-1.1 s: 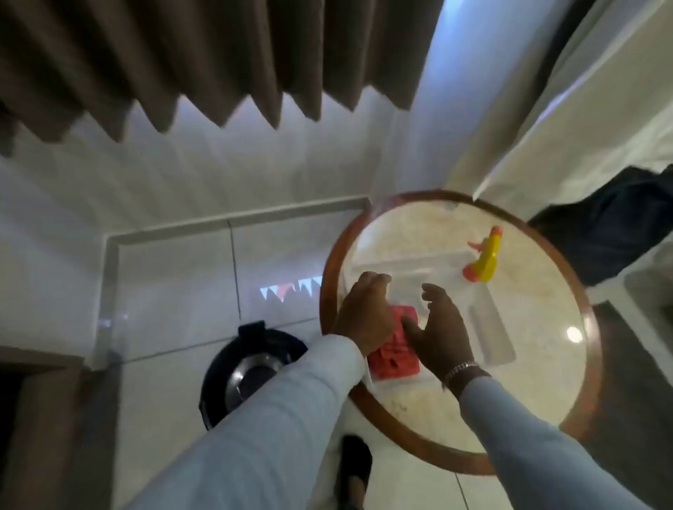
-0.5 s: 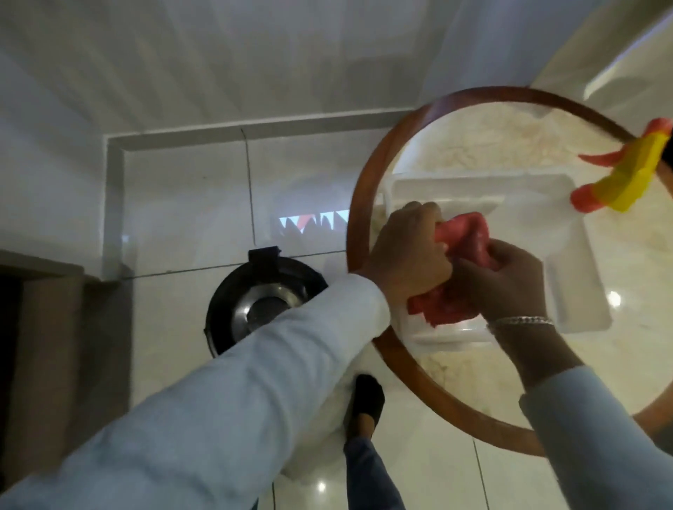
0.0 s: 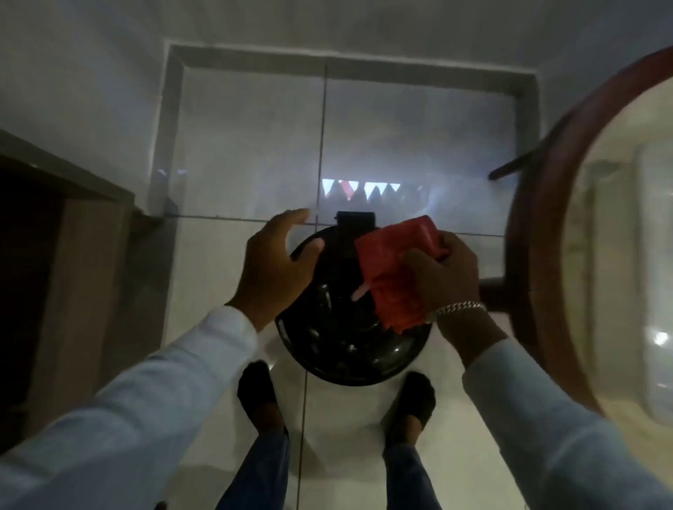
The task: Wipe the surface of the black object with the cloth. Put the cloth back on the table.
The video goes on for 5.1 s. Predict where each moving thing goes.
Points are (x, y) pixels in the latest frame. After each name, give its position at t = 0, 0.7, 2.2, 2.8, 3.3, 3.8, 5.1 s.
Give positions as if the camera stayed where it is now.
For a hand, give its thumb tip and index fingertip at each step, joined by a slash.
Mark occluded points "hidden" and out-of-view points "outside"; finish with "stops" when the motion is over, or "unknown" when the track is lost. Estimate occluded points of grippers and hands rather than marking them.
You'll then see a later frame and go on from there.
red cloth: (399, 271) (368, 277) (353, 323) (354, 339) (357, 309) (350, 299) outside
left hand: (322, 239)/(308, 211) (326, 330)/(314, 251) (323, 324)/(313, 253) (324, 323)/(315, 252) (321, 323)/(315, 253) (321, 323)/(316, 254) outside
right hand: (403, 252)/(410, 243) (348, 282)/(355, 245) (328, 352)/(331, 316) (313, 336)/(346, 313) (324, 334)/(331, 293) (322, 317)/(323, 283) outside

